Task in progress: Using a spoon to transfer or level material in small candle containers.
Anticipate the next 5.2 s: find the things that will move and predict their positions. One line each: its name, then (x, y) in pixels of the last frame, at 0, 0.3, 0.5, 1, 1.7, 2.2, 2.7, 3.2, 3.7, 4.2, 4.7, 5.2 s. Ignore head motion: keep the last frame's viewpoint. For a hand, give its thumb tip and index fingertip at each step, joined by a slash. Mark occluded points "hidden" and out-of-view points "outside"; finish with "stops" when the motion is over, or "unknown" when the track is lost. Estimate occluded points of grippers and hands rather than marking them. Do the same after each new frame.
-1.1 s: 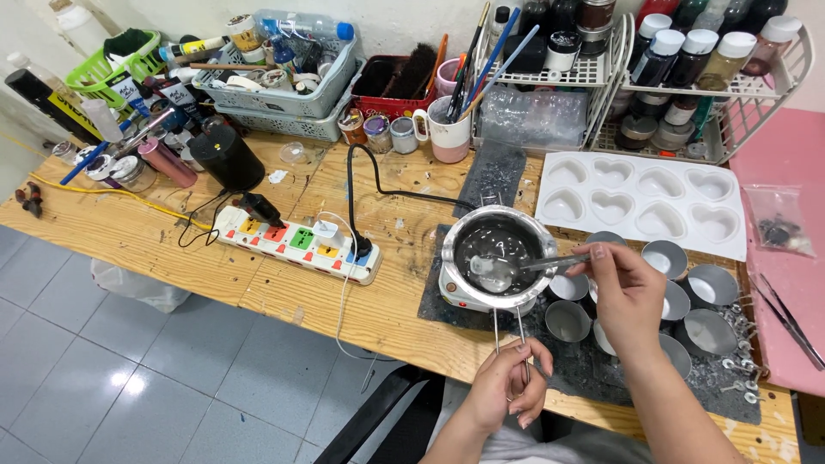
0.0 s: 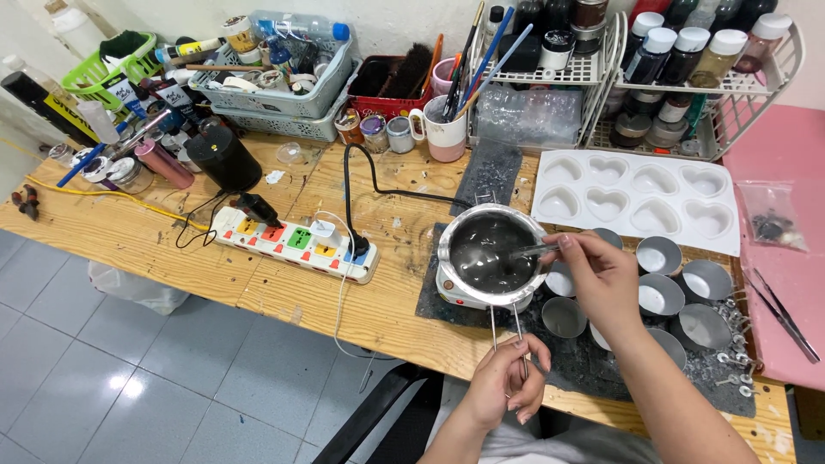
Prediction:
right hand: (565, 241)/(549, 240) (583, 239)/(571, 235) (556, 257)/(547, 241) (579, 246)/(566, 247) (580, 246)/(564, 249) (596, 244)/(581, 243) (576, 258)/(570, 253) (583, 242)/(568, 246) (596, 240)/(580, 241) (568, 259)/(563, 250) (577, 245)/(559, 247) (604, 236)/(584, 238)

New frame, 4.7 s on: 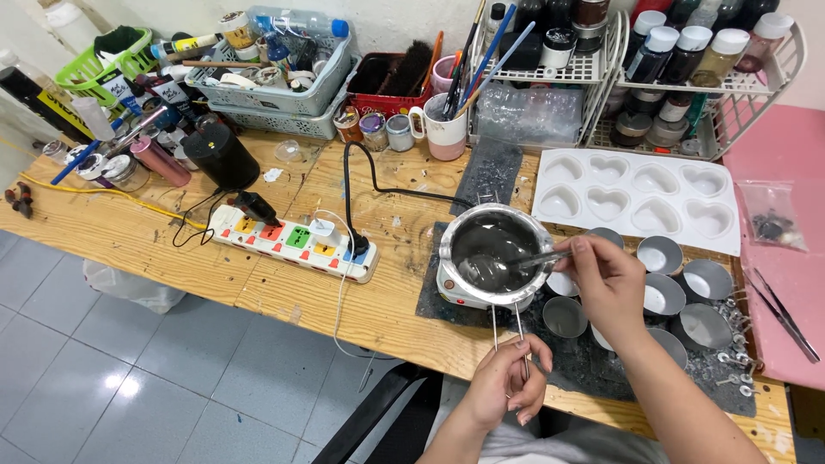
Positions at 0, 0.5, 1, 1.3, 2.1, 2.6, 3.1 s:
metal spoon: (528, 262) (538, 250) (529, 254) (528, 250) (535, 248) (529, 240) (533, 255)
right hand: (578, 244)/(560, 246) (605, 234)/(585, 236) (582, 267)/(577, 266) (560, 259)/(552, 252) (596, 231)/(577, 233) (566, 260)/(562, 252) (569, 240)/(554, 242)

